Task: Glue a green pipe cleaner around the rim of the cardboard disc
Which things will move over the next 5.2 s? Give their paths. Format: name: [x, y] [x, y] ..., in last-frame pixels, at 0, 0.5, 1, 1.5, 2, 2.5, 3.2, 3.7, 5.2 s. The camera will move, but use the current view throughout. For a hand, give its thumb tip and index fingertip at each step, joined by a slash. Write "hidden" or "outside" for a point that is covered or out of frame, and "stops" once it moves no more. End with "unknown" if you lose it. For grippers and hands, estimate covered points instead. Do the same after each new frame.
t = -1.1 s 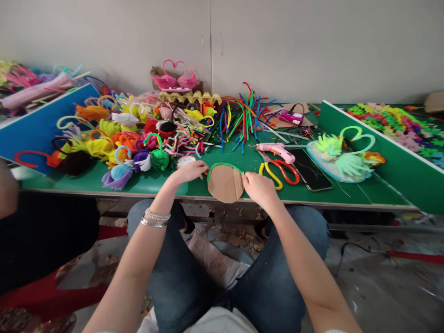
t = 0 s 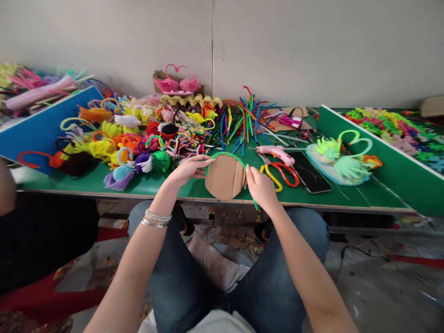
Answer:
round cardboard disc: [225, 178] [231, 177] [237, 174] [240, 173] [238, 174] [238, 174] [239, 174] [240, 173] [249, 170]
green pipe cleaner: [230, 154] [235, 155] [240, 151] [242, 147] [240, 149] [240, 149] [242, 149] [242, 149] [251, 140]
left hand: [212, 161]/[211, 162] [205, 149]/[210, 160] [169, 130]/[171, 143] [214, 157]/[211, 165] [216, 162]/[214, 168] [202, 153]/[200, 160] [175, 140]/[173, 148] [211, 158]/[214, 159] [213, 165]/[215, 173]
right hand: [247, 169]/[245, 178] [252, 166]/[249, 172] [260, 163]/[254, 169] [263, 159]/[259, 169] [261, 160]/[255, 168] [260, 160]/[256, 170] [263, 161]/[261, 171] [264, 160]/[262, 171] [273, 157]/[262, 159]

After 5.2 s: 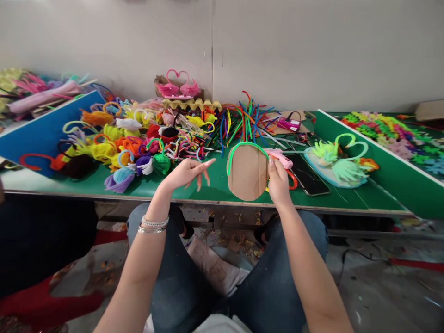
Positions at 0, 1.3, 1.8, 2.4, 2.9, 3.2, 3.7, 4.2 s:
round cardboard disc: [248, 172] [243, 174] [242, 174] [240, 176] [239, 177] [240, 178] [234, 185] [234, 186]
green pipe cleaner: [250, 143] [245, 148] [244, 149] [242, 151] [241, 152] [242, 156] [236, 168] [236, 168]
left hand: [213, 167]/[214, 176] [221, 172]/[222, 169] [219, 170]/[221, 170] [220, 164]/[221, 161] [218, 165]/[221, 167] [219, 169]/[223, 166] [223, 175]/[226, 168] [221, 173]/[224, 170]
right hand: [271, 160]/[261, 161] [267, 161]/[261, 167] [265, 162]/[260, 170] [263, 163]/[259, 171] [262, 165]/[258, 171] [263, 168]/[257, 171] [253, 173]/[250, 176] [251, 173]/[249, 177]

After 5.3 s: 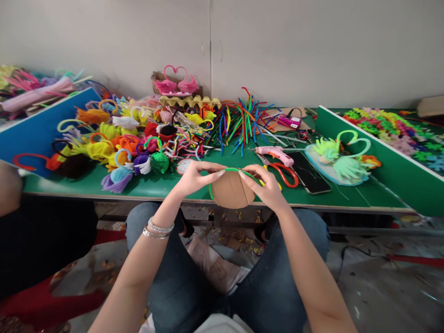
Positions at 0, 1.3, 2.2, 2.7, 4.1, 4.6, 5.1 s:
round cardboard disc: [232, 190] [234, 188] [236, 188] [235, 185] [234, 181] [232, 181] [238, 177]
green pipe cleaner: [234, 169] [235, 168] [236, 168] [235, 165] [233, 158] [233, 156] [239, 150]
left hand: [224, 173]/[227, 170] [224, 171]/[227, 167] [223, 174]/[228, 169] [220, 170]/[225, 165] [210, 163]/[216, 160] [205, 158]/[217, 160] [196, 149]/[206, 148]
right hand: [242, 175]/[240, 175] [242, 175]/[237, 169] [244, 174]/[238, 170] [245, 172]/[240, 167] [251, 173]/[242, 168] [251, 171]/[242, 167] [258, 166]/[249, 164]

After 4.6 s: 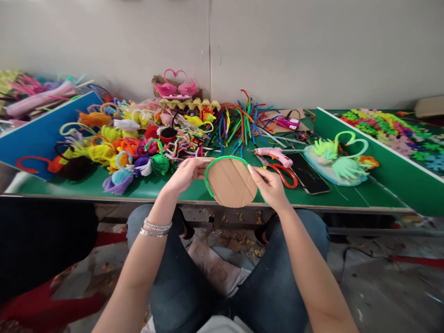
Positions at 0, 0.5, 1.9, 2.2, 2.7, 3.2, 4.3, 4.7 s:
round cardboard disc: [232, 182] [236, 178] hidden [319, 143] [251, 161] [230, 173] stops
green pipe cleaner: [232, 157] [238, 152] hidden [335, 117] [255, 137] [232, 157] [234, 160] [234, 160]
left hand: [205, 160]/[216, 161] [196, 151]/[206, 150] [204, 212]/[216, 202] [220, 226]/[218, 228] [216, 161]/[227, 172] [212, 165]/[218, 175] [214, 174]/[213, 166] [222, 183]/[220, 172]

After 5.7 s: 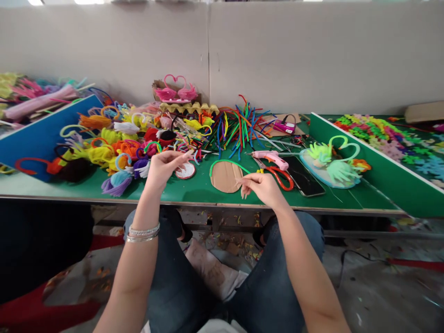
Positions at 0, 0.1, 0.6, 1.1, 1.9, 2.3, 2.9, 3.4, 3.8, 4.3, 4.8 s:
round cardboard disc: [227, 177] [227, 177] [227, 177] [227, 177] [227, 177] [227, 177] [227, 177] [225, 177] [227, 173] [230, 174] [232, 185]
green pipe cleaner: [232, 162] [232, 162] [232, 162] [232, 162] [232, 162] [232, 162] [232, 163] [231, 160] [231, 152] [234, 156] [233, 163]
left hand: [191, 156]/[191, 155] [187, 150]/[188, 154] [216, 161]/[215, 159] [236, 200]/[241, 188] [239, 208]/[238, 212] [239, 215]/[246, 210] [227, 178]/[216, 158] [224, 177]/[209, 154] [225, 176]/[219, 159] [227, 177]/[223, 162] [228, 178]/[222, 171]
right hand: [238, 179]/[237, 187] [243, 177]/[238, 185] [231, 196]/[226, 200] [237, 180]/[229, 183] [262, 164]/[251, 161] [260, 164]/[249, 167] [247, 172]/[251, 165] [246, 175]/[249, 168] [247, 169]/[246, 170] [244, 171]/[240, 168] [242, 174]/[239, 166]

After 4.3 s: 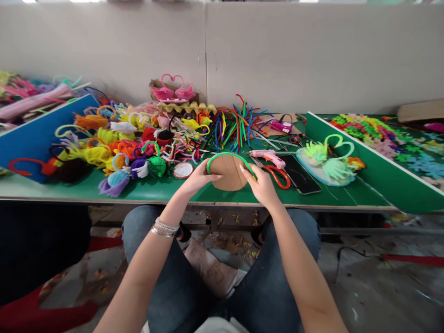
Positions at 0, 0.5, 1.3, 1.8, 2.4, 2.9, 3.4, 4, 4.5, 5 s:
round cardboard disc: [228, 173] [230, 183] [233, 187] [232, 186] [232, 189] stops
green pipe cleaner: [232, 154] [231, 162] [231, 168] [230, 169] [230, 171] [230, 168] stops
left hand: [225, 176]/[221, 161] [226, 177]/[220, 170] [228, 182]/[226, 168] [228, 183]/[226, 171] [226, 181]/[227, 173] [225, 172]/[226, 163] [222, 170]/[224, 162] [223, 171]/[225, 169] [223, 172]/[225, 170] [215, 165]/[225, 169]

